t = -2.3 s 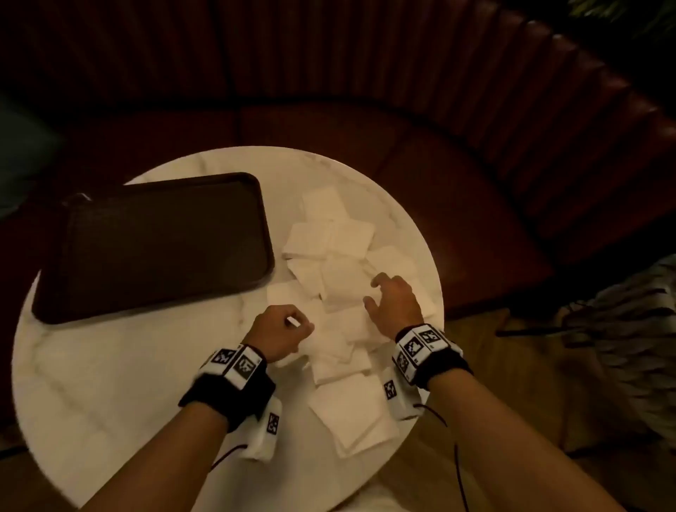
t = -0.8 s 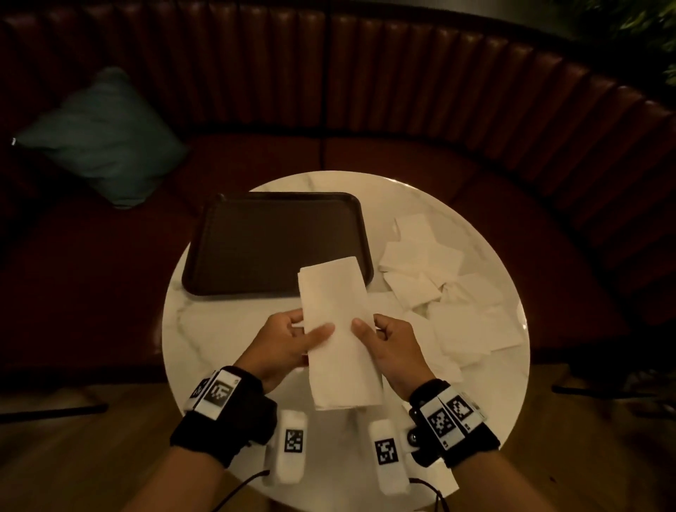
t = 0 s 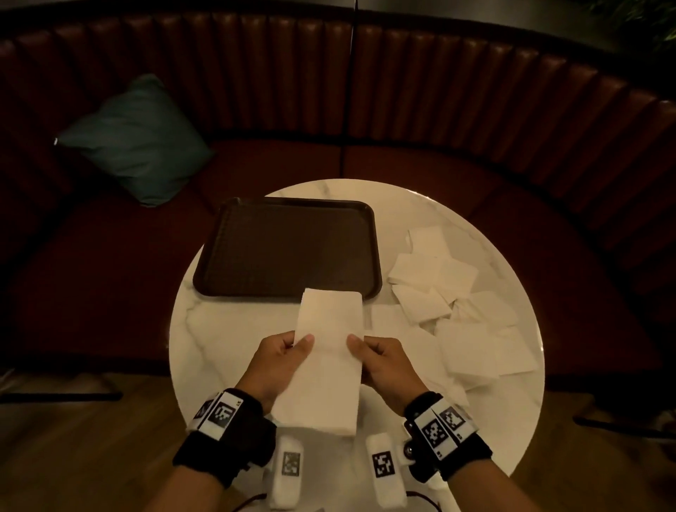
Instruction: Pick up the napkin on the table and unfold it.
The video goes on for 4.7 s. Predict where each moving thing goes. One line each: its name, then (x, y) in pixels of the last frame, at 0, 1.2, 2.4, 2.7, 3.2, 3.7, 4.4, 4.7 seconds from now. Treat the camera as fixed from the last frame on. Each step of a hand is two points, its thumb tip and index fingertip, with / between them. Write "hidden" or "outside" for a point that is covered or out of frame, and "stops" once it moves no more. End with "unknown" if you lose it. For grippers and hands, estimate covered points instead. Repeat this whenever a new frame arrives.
white paper napkin: (323, 361) (303, 380) (243, 353) stops
white paper napkin: (413, 270) (413, 270) (413, 270) (412, 264) (359, 285) (312, 333) (302, 337) (306, 336)
left hand: (312, 336)/(322, 341) (260, 355)/(262, 359) (241, 359)/(212, 349) (228, 391)/(200, 383) (345, 269)/(346, 276) (298, 334)/(306, 313) (301, 347)/(300, 314) (299, 316)/(298, 320)
right hand: (347, 338)/(340, 357) (312, 355)/(317, 351) (422, 284)/(439, 263) (424, 277)/(418, 277) (389, 302)/(385, 290) (349, 335)/(342, 314) (318, 360)/(314, 322) (322, 324)/(320, 315)

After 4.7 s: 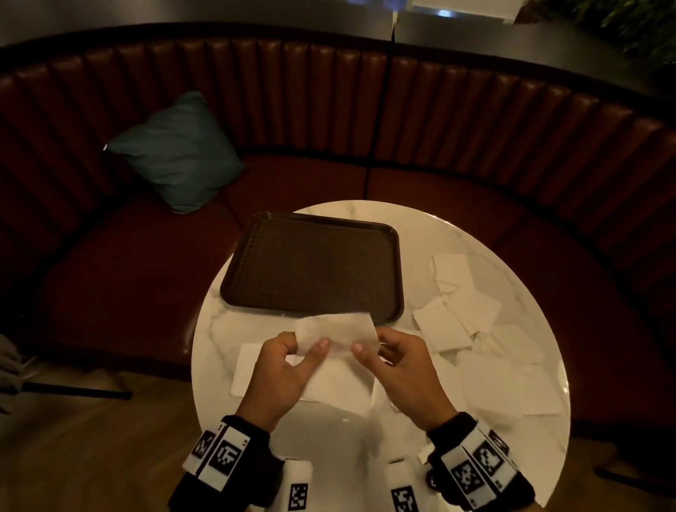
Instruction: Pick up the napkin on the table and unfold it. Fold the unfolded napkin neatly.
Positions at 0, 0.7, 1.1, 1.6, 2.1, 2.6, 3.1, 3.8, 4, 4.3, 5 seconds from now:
white paper napkin: (337, 357) (317, 391) (299, 396) (291, 372) (285, 372) (259, 365) stops
white paper napkin: (441, 326) (441, 326) (441, 326) (441, 326) (441, 326) (441, 326) (444, 318) (429, 369) (396, 378) (373, 350) (362, 407)
left hand: (330, 336)/(327, 340) (304, 382)/(301, 367) (260, 384)/(262, 379) (258, 369)/(242, 379) (246, 375)/(230, 374) (250, 368)/(235, 362) (279, 381)/(271, 378) (359, 382)/(359, 319) (404, 454)/(384, 326) (362, 354)/(362, 333) (356, 346)/(364, 360)
right hand: (352, 346)/(349, 337) (331, 398)/(334, 399) (335, 394)/(336, 390) (333, 356)/(344, 361) (334, 367)/(342, 360) (426, 334)/(451, 320) (451, 344)/(452, 342) (410, 343)/(414, 336) (370, 327)/(369, 319) (379, 285)/(377, 275) (371, 310)/(370, 288)

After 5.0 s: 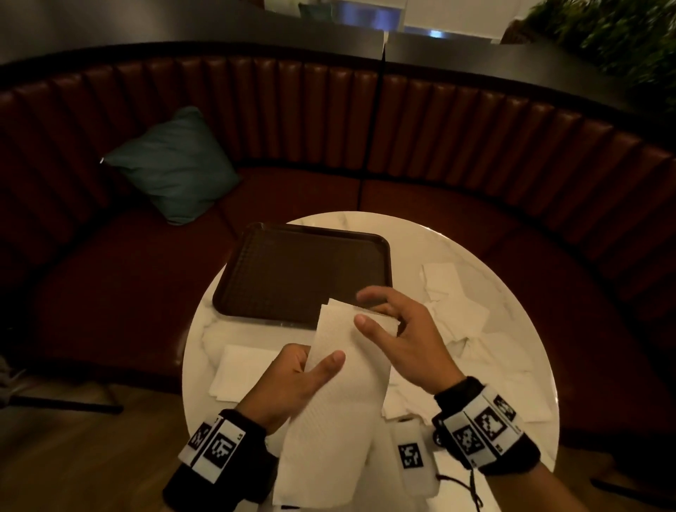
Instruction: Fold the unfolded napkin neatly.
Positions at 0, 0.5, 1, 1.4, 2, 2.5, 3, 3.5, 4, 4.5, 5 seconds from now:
white paper napkin: (336, 403) (339, 394) (331, 358) (295, 390) (262, 354) (240, 367) stops
white paper napkin: (396, 353) (396, 353) (396, 353) (396, 353) (396, 353) (396, 353) (377, 352) (368, 368) (350, 368) (344, 371) (333, 361)
left hand: (341, 352)/(351, 366) (340, 363)/(344, 349) (320, 351)/(326, 344) (292, 402)/(289, 411) (256, 387)/(256, 395) (271, 378)/(269, 417) (301, 385)/(291, 404) (358, 343)/(359, 338) (330, 353)/(334, 345) (328, 357)/(331, 348) (322, 338)/(321, 322)
right hand: (357, 317)/(355, 295) (377, 313)/(378, 317) (355, 353)/(348, 357) (313, 368)/(320, 379) (315, 370)/(329, 373) (374, 345)/(390, 341) (390, 332)/(392, 333) (366, 334)/(360, 320) (392, 358)/(381, 340) (379, 362)/(371, 342) (375, 352)/(367, 353)

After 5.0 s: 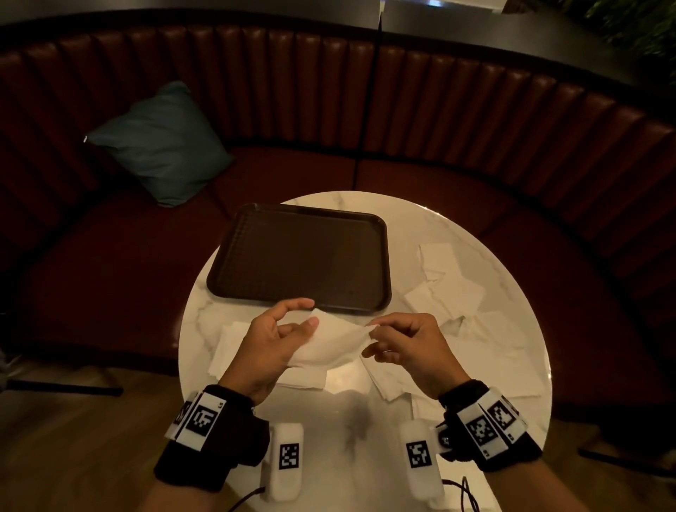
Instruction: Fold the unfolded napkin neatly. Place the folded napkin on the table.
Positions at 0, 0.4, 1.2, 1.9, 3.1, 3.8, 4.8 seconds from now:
white paper napkin: (330, 340) (335, 341) (279, 343) (259, 351) stops
white paper napkin: hidden hidden (419, 365) (419, 365) (448, 329) (392, 336) (311, 359)
left hand: (318, 317)/(317, 301) (341, 344)/(329, 316) (245, 347)/(243, 364) (242, 357)/(221, 361) (414, 355)/(412, 352) (367, 339)/(371, 329) (300, 353)/(303, 341)
right hand: (372, 331)/(364, 332) (363, 319)/(361, 335) (314, 333)/(336, 342) (344, 345)/(354, 347) (458, 350)/(460, 361) (394, 336)/(403, 317) (324, 336)/(326, 330)

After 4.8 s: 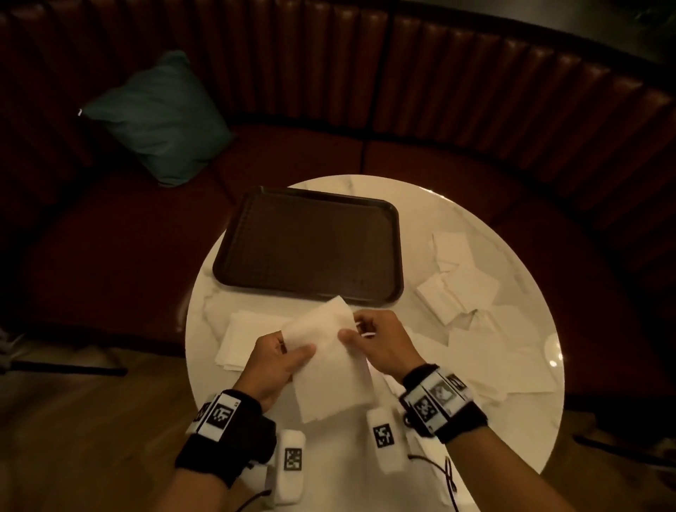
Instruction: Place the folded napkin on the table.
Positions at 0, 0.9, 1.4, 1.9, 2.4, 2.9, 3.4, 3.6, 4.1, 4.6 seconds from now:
white paper napkin: (328, 359) (277, 339) (265, 339) stops
white paper napkin: hidden (428, 364) (428, 364) (428, 364) (432, 309) (417, 346) (385, 323) (397, 327) (390, 332) (399, 327)
left hand: (313, 348)/(317, 336) (281, 355)/(278, 361) (330, 382)/(311, 396) (356, 399)/(341, 410) (365, 384)/(353, 389) (391, 308)/(387, 290) (367, 322)/(367, 303) (374, 322)/(374, 304) (376, 324)/(371, 313) (385, 384)/(378, 344)
right hand: (339, 331)/(340, 324) (327, 328)/(340, 342) (430, 360)/(441, 344) (435, 361)/(434, 342) (446, 293)/(444, 292) (415, 305)/(408, 314) (406, 382)/(412, 322) (418, 347)/(420, 324) (414, 333)/(399, 327) (439, 299)/(420, 297)

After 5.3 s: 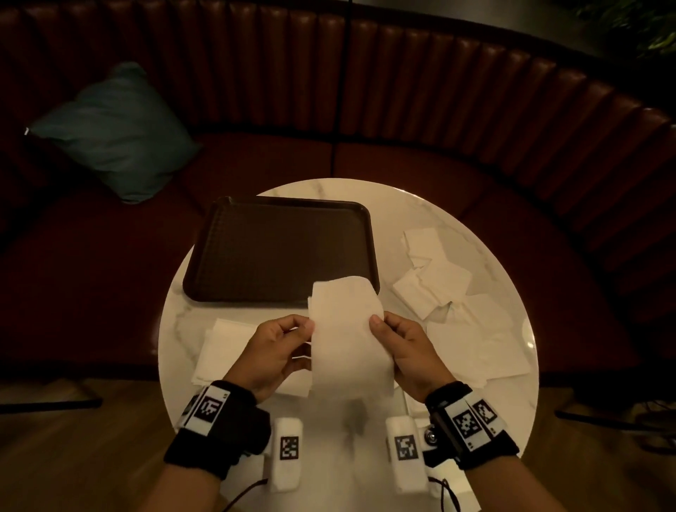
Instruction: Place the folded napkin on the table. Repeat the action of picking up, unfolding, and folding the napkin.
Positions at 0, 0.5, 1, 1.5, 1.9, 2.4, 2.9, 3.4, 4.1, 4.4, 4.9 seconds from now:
white paper napkin: (349, 338) (311, 361) (247, 342) (257, 357) stops
white paper napkin: (382, 366) (382, 366) (382, 366) (382, 366) (367, 353) (362, 337) (391, 332) (382, 327) (384, 331) (385, 326) (395, 345)
left hand: (314, 321)/(321, 330) (297, 329)/(301, 329) (231, 361)/(227, 362) (236, 356)/(205, 362) (256, 365)/(210, 358) (296, 369)/(267, 354) (365, 322)/(366, 311) (348, 323)/(331, 305) (330, 311)/(355, 316) (354, 331)/(355, 329) (341, 306)/(338, 302)
right hand: (371, 319)/(356, 319) (329, 332)/(329, 332) (303, 338)/(316, 344) (329, 351)/(346, 353) (371, 351)/(383, 338) (359, 324)/(364, 325) (398, 328)/(405, 307) (399, 329)/(405, 324) (399, 340)/(388, 321) (402, 327)/(391, 336) (398, 322)/(384, 331)

